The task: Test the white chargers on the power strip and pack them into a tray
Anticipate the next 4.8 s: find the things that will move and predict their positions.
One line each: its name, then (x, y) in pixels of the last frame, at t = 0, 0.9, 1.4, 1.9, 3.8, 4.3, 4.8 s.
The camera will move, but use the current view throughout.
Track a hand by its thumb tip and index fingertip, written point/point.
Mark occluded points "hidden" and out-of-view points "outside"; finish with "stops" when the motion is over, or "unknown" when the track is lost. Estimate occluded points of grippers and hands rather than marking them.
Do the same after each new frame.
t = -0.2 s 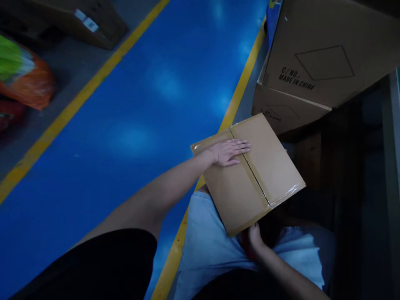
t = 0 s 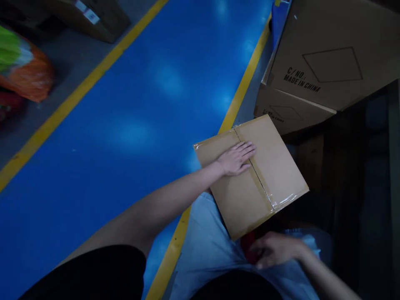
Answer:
small taped cardboard box: (251, 176) (245, 172) (249, 179) (249, 176) (258, 187) (260, 184) (254, 182)
left hand: (249, 166)/(254, 152) (251, 164)/(252, 150) (259, 167)/(254, 147) (259, 167)/(254, 148) (257, 173)/(248, 153) (259, 171)/(250, 152) (256, 173)/(248, 154)
right hand: (257, 264)/(249, 248) (253, 132)/(258, 123) (275, 179)/(272, 167) (282, 168)/(287, 162) unknown

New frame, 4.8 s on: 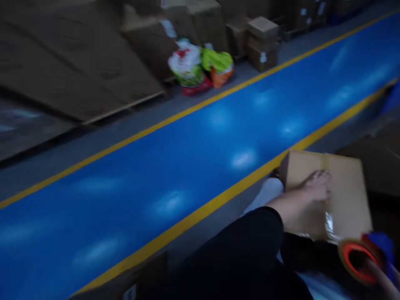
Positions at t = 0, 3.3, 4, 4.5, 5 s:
small taped cardboard box: (325, 198) (311, 192) (304, 178) (320, 190) (316, 185)
orange and blue tape dispenser: (366, 257) (333, 175) outside (329, 256) (328, 271)
left hand: (333, 193)/(331, 177) (368, 197)/(361, 193) (362, 200)/(358, 189) (308, 249)/(319, 248) (305, 263)/(306, 256)
right hand: (344, 221)/(356, 217) (328, 180)/(332, 168) outside (319, 252)/(319, 251) (323, 278)/(329, 273)

